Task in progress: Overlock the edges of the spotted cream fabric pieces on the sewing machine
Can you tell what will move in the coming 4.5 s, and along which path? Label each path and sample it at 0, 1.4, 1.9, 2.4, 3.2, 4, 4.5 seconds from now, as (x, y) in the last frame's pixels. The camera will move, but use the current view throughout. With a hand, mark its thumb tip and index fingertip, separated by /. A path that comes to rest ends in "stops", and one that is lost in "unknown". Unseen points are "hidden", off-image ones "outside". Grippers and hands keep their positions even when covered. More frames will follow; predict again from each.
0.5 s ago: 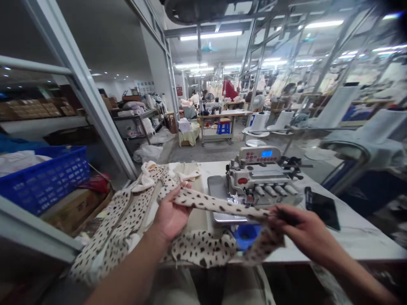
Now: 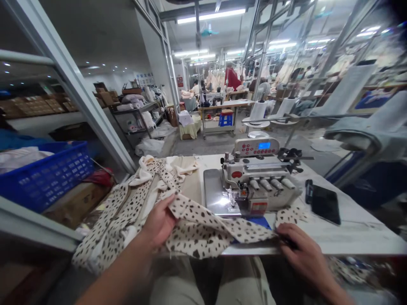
long spotted cream fabric strip: (207, 230) (189, 236) (168, 238) (190, 241) (209, 236) (200, 225) (213, 224)
black thread snips: (286, 241) (283, 211) (253, 228) (229, 237) (225, 229) (239, 244) (233, 221)
left hand: (176, 197)/(179, 194) (218, 245)/(217, 244) (203, 229)/(201, 220) (196, 215)/(190, 220) (212, 227)/(209, 228) unknown
right hand: (282, 238)/(278, 233) (265, 210)/(266, 204) (244, 227)/(241, 226) (225, 237)/(219, 240) (212, 222)/(216, 234) (235, 239)/(228, 231) (218, 220)/(218, 222)

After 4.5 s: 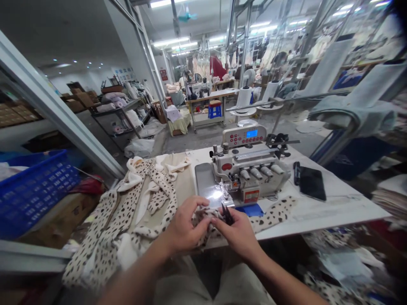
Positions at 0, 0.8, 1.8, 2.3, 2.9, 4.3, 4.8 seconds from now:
long spotted cream fabric strip: (207, 222) (202, 232) (209, 227) (225, 224) (234, 223) (233, 223) (231, 224)
black thread snips: (227, 215) (227, 219) (230, 216) (241, 213) (244, 205) (241, 208) (247, 216)
left hand: (207, 219)/(209, 208) (211, 217)/(209, 216) (215, 212)/(212, 209) (225, 205)/(227, 207) (226, 211)/(231, 206) (231, 220)/(228, 203) (227, 212)/(224, 194)
right hand: (211, 217)/(212, 218) (211, 223)/(217, 224) (216, 216)/(219, 222) (229, 207)/(228, 214) (244, 200)/(245, 212) (243, 201)/(245, 211) (252, 219)/(248, 221)

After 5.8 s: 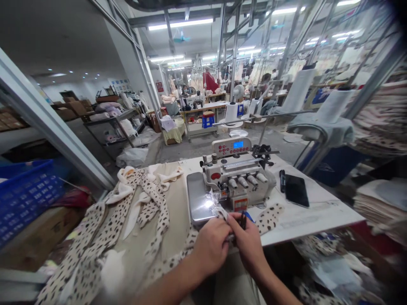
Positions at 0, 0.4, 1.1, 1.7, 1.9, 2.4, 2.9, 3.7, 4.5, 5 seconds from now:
long spotted cream fabric strip: (197, 237) (222, 222) (187, 226) (185, 234) (182, 232) (204, 231) (206, 231) (209, 233) (216, 234) (215, 232)
black thread snips: (242, 221) (244, 218) (240, 248) (208, 228) (208, 229) (228, 241) (222, 234) (224, 230) (232, 227) (234, 226)
left hand: (223, 244)/(236, 239) (226, 245)/(240, 239) (162, 198)/(167, 185) (185, 231)/(190, 217) (185, 216)/(187, 205) (202, 194)/(199, 188) (195, 207)/(208, 199) (201, 223)/(207, 222) (215, 222)/(218, 211) (219, 227)/(223, 219)
right hand: (228, 216)/(227, 217) (229, 216)/(230, 214) (227, 248)/(226, 254) (193, 232)/(194, 219) (192, 231)/(196, 237) (214, 245)/(215, 241) (208, 234)/(212, 239) (210, 233)/(208, 230) (220, 225)/(216, 229) (222, 222)/(217, 228)

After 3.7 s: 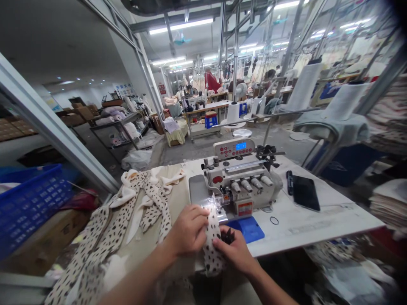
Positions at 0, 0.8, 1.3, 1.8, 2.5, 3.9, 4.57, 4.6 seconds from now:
long spotted cream fabric strip: (212, 239) (219, 240) (218, 239) (215, 218) (213, 214) (218, 220) (219, 237) (219, 237)
black thread snips: (228, 236) (236, 233) stops
left hand: (203, 229)/(210, 228) (218, 228)/(221, 216) (222, 233)/(226, 225) (224, 235)/(229, 226) (224, 235)/(229, 225) (219, 232)/(225, 224) (218, 224)/(222, 214) (218, 224)/(222, 213)
right hand: (213, 240)/(211, 236) (224, 231)/(220, 234) (225, 228)/(221, 234) (226, 227)/(221, 232) (226, 227)/(221, 233) (220, 233)/(220, 235) (221, 232)/(218, 230) (221, 232)/(218, 229)

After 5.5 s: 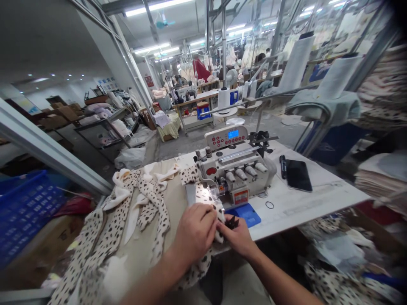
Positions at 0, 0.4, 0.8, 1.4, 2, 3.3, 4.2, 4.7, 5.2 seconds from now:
long spotted cream fabric strip: (211, 212) (213, 220) (211, 216) (208, 220) (212, 224) (215, 215) (211, 208) (209, 203) (208, 201)
left hand: (213, 219)/(217, 212) (212, 218)/(217, 215) (215, 218)/(218, 215) (214, 218)/(217, 215) (180, 207)/(180, 204) unknown

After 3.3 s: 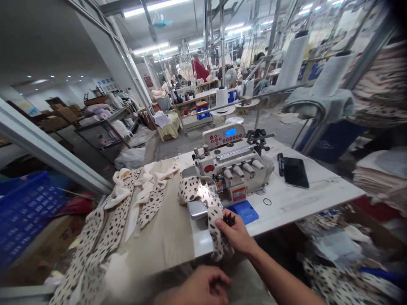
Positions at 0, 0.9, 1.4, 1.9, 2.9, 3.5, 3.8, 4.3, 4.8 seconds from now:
long spotted cream fabric strip: (214, 212) (210, 205) (208, 200) (207, 198) (200, 196) (202, 194) (203, 194) (202, 194) (201, 191)
right hand: (217, 220)/(218, 223) (216, 218)/(213, 223) (218, 217)/(216, 218) (221, 215)/(216, 219) stops

